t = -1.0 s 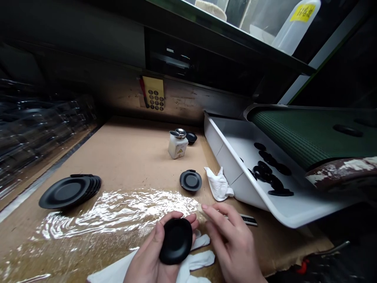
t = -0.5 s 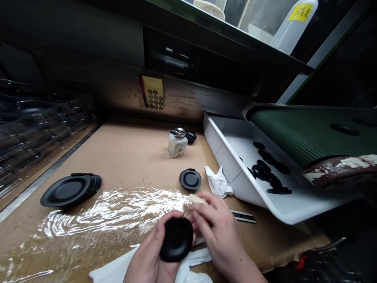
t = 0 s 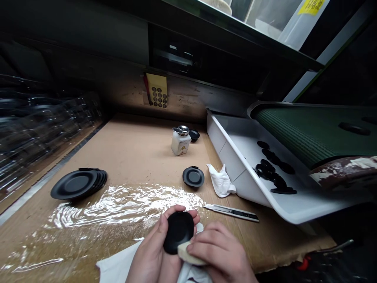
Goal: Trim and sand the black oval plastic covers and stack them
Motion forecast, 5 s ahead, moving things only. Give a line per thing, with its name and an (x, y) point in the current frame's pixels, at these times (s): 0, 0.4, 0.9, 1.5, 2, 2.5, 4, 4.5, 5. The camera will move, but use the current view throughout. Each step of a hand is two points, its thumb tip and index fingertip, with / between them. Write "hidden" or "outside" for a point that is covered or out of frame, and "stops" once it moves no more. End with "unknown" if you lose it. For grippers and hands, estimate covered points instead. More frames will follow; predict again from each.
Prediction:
black oval plastic cover: (178, 232) (178, 232) (176, 231) (177, 232) (177, 235) (179, 236) (177, 233) (171, 229) (170, 228)
beige half-round sanding pad: (191, 255) (195, 250) (173, 247) (174, 248) (185, 225) (213, 200) (224, 238) stops
silver and black utility knife: (232, 212) (232, 212) (232, 212) (232, 212) (232, 212) (232, 212) (222, 210) (200, 223) (179, 229)
left hand: (167, 214)/(181, 209) (167, 213)/(181, 208) (161, 212)/(181, 209) (163, 211)/(182, 210) (164, 210)/(182, 207) (167, 212)/(184, 204) (173, 219)/(180, 203) (165, 215)/(169, 199) (161, 215)/(170, 200)
right hand: (200, 256)/(186, 250) (203, 256)/(190, 249) (183, 242)/(170, 235) (184, 254)/(178, 239) (191, 235)/(185, 223) (207, 202)/(203, 191) (228, 210)/(220, 206) (207, 230)/(199, 212) (188, 240)/(181, 220)

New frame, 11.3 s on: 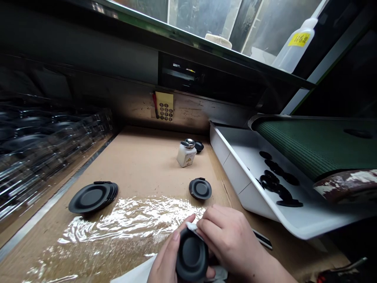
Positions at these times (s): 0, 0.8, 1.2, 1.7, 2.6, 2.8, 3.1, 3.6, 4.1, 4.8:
black oval plastic cover: (191, 255) (190, 250) (189, 249) (190, 247) (193, 248) (193, 248) (195, 250) (192, 247) stops
beige half-round sanding pad: hidden (234, 255) (228, 253) (204, 263) (207, 262) (206, 233) (209, 239) (209, 253) (209, 268) (215, 251)
white wiping cloth: (193, 229) (215, 182) (228, 193) stops
left hand: (182, 231)/(189, 220) (180, 229)/(193, 219) (173, 225)/(192, 221) (176, 225)/(192, 221) (180, 225)/(195, 222) (183, 224)/(196, 221) (184, 226)/(197, 223) (181, 225)/(193, 222) (184, 227)/(191, 222) (182, 225)/(193, 219)
right hand: (201, 226)/(204, 232) (220, 183)/(216, 181) (228, 264)/(219, 241) (207, 263)/(199, 260) (213, 259)/(203, 253) (216, 238)/(204, 236) (217, 241)/(206, 240) unknown

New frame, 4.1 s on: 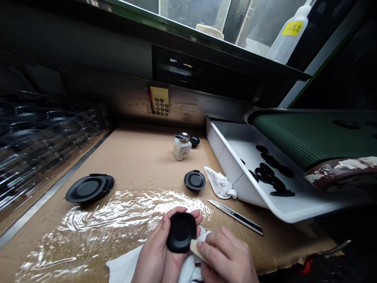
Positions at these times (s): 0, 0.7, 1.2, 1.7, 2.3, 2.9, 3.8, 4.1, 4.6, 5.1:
black oval plastic cover: (181, 232) (181, 230) (182, 231) (178, 235) (181, 232) (175, 236) (181, 233) (181, 229) (181, 231) (183, 226)
beige half-round sanding pad: (197, 249) (202, 234) (188, 250) (176, 215) (188, 226) (176, 220) (201, 238) (187, 237) (195, 232) (176, 243)
left hand: (175, 215)/(182, 210) (173, 212)/(184, 207) (173, 211)/(185, 206) (170, 212)/(183, 209) (166, 210)/(185, 205) (164, 212)/(182, 205) (161, 211)/(184, 204) (163, 211)/(184, 205) (164, 210)/(186, 205) (166, 210)/(185, 207)
right hand: (204, 254)/(195, 247) (214, 241)/(203, 234) (195, 254)/(186, 248) (182, 223)/(173, 215) (201, 234)/(191, 221) (187, 227)/(180, 217) (198, 246)/(192, 236) (185, 236)/(181, 227) (207, 240)/(197, 229) (182, 249)/(176, 238)

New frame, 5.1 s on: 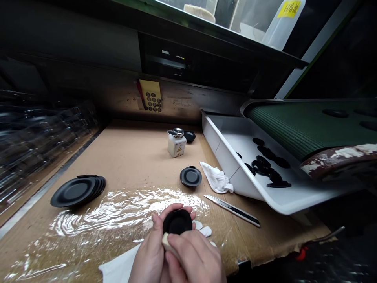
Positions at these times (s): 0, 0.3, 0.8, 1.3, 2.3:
black oval plastic cover: (177, 226) (177, 231) stops
beige half-round sanding pad: (169, 245) (196, 234) (184, 244) (208, 203) (188, 248)
left hand: (160, 210)/(179, 206) (160, 209)/(181, 205) (163, 211)/(182, 208) (168, 210)/(181, 205) (170, 212)/(179, 208)
right hand: (176, 250)/(171, 238) (201, 238)/(196, 225) (190, 248)/(185, 239) (218, 213)/(207, 207) (199, 244)/(191, 241)

